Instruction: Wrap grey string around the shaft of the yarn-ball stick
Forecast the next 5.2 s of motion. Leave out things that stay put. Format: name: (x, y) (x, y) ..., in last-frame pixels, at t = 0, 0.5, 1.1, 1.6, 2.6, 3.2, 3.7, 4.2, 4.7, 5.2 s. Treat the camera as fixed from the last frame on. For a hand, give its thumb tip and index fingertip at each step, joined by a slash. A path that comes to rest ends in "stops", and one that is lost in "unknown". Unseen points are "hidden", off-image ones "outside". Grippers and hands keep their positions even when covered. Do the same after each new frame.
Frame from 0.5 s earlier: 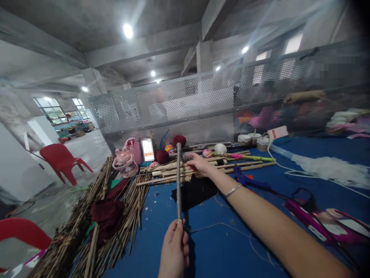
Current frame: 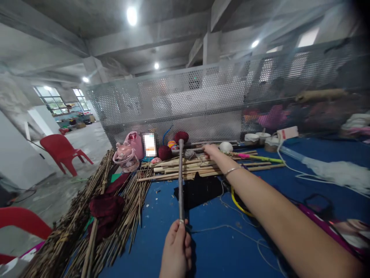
grey-wrapped stick with maroon yarn ball: (181, 189) (182, 189) (183, 193) (186, 192) (192, 192) (185, 196) (187, 195) (188, 203) (192, 199) (190, 200)
grey string: (234, 228) (262, 236) (264, 237) (262, 236) (261, 237) (261, 238) (261, 234) (264, 234) stops
left hand: (185, 220)/(188, 223) (185, 222)/(189, 232) (188, 226)/(190, 228) (191, 229)/(196, 233) (195, 243)/(196, 244) (196, 244)/(201, 241) (198, 246)/(203, 243) (200, 264)/(202, 256) (199, 257)/(204, 249) (197, 254)/(199, 249)

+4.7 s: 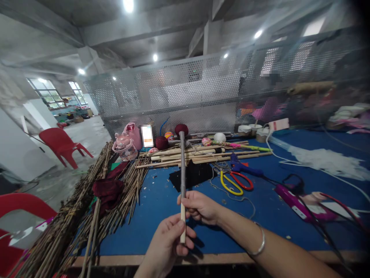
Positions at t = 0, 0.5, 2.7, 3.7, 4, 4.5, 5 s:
grey-wrapped stick with maroon yarn ball: (183, 178) (182, 178) (190, 171) (189, 170) (191, 171) (186, 170) (186, 169)
grey string: (241, 200) (241, 200) (238, 213) (237, 199) (232, 198) (226, 206) (219, 228)
right hand: (180, 200)/(180, 204) (179, 203)/(180, 207) (181, 198)/(184, 201) (184, 196)/(185, 198) (183, 195)/(187, 197) stops

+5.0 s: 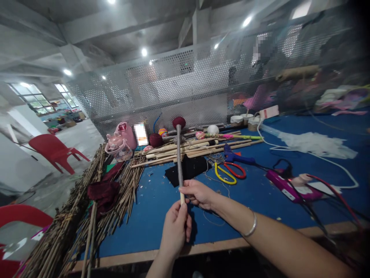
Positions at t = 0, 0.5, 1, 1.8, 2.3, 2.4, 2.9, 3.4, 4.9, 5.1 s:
grey string: (214, 218) (211, 218) (206, 215) (203, 218) (202, 219) (202, 218) (200, 219) (201, 218) (202, 211) (201, 210)
left hand: (185, 203)/(190, 204) (188, 206)/(191, 204) (185, 203)/(190, 202) (180, 202)/(187, 203) (180, 203)/(185, 208) (178, 202)/(187, 208) (175, 167)/(174, 167) (186, 171)/(188, 174) (184, 174)/(189, 174) (181, 175)/(187, 170)
right hand: (178, 189)/(183, 190) (178, 190)/(182, 191) (178, 188)/(183, 189) (179, 189)/(180, 191) (178, 191)/(177, 193) (179, 191)/(177, 193) (175, 195)/(182, 196) (177, 198)/(180, 198) (182, 192)/(184, 194) (181, 191)/(186, 193)

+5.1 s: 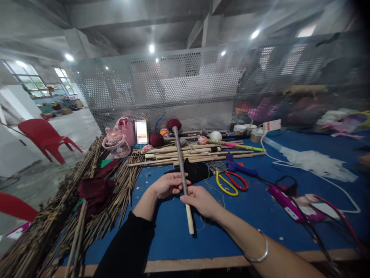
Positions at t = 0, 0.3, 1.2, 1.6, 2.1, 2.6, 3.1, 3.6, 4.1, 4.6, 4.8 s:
left hand: (183, 181)/(189, 176) (184, 183)/(188, 175) (183, 173)/(183, 176) (185, 173)/(186, 170) (185, 171)/(186, 169) (185, 171)/(186, 169) (186, 173)/(185, 170) (187, 173)/(187, 170) (186, 172)/(185, 169) stops
right hand: (182, 199)/(188, 201) (182, 199)/(189, 201) (179, 199)/(183, 202) (179, 199)/(185, 199) (179, 199)/(184, 199) (177, 199)/(184, 201) (178, 198)/(184, 199) (176, 200)/(184, 203) (177, 204)/(184, 203) (177, 202)/(184, 203) (176, 201)/(183, 204)

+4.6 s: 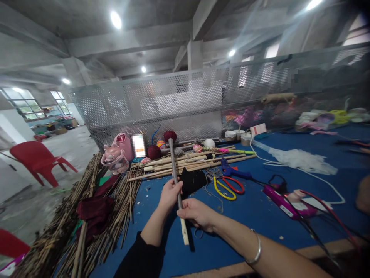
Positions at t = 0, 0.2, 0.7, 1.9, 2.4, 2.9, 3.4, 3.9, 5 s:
grey-wrapped stick with maroon yarn ball: (176, 180) (175, 180) (178, 181) (177, 182) (178, 182) (179, 184) (179, 187) (178, 187) (176, 186)
left hand: (183, 182)/(182, 179) (183, 182)/(182, 179) (178, 195)/(173, 190) (180, 208)/(186, 219) (188, 219)/(188, 225) (188, 222)/(189, 224) (188, 228)/(189, 227) (189, 233)/(190, 233) (192, 237)/(186, 235)

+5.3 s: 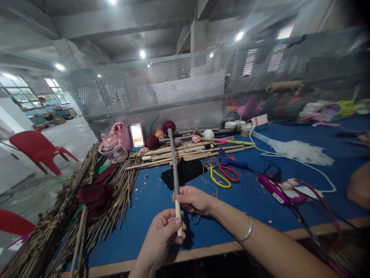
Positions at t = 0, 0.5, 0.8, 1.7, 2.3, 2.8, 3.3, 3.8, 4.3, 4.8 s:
grey-wrapped stick with maroon yarn ball: (176, 174) (174, 174) (174, 174) (171, 175) (173, 176) (173, 184) (174, 179) (176, 172) (173, 172) (172, 173)
grey string: (195, 219) (194, 218) (194, 217) (192, 217) (191, 217) (192, 224) (194, 222) (195, 212) (191, 211) (191, 210)
left hand: (182, 217)/(183, 217) (183, 218)/(185, 216) (186, 219)/(184, 217) (179, 214)/(182, 211) (181, 217)/(186, 213) (179, 229)/(181, 227) (179, 218)/(186, 221) (190, 216)/(186, 217) (186, 211)/(185, 213) (183, 209)/(181, 211)
right hand: (176, 197)/(175, 202) (174, 198)/(176, 202) (173, 201)/(179, 203) (174, 198)/(173, 201) (176, 201)/(178, 201) (173, 214)/(176, 214) (172, 204)/(174, 209) (174, 195)/(182, 198) (173, 195)/(178, 199) (174, 195)/(178, 197)

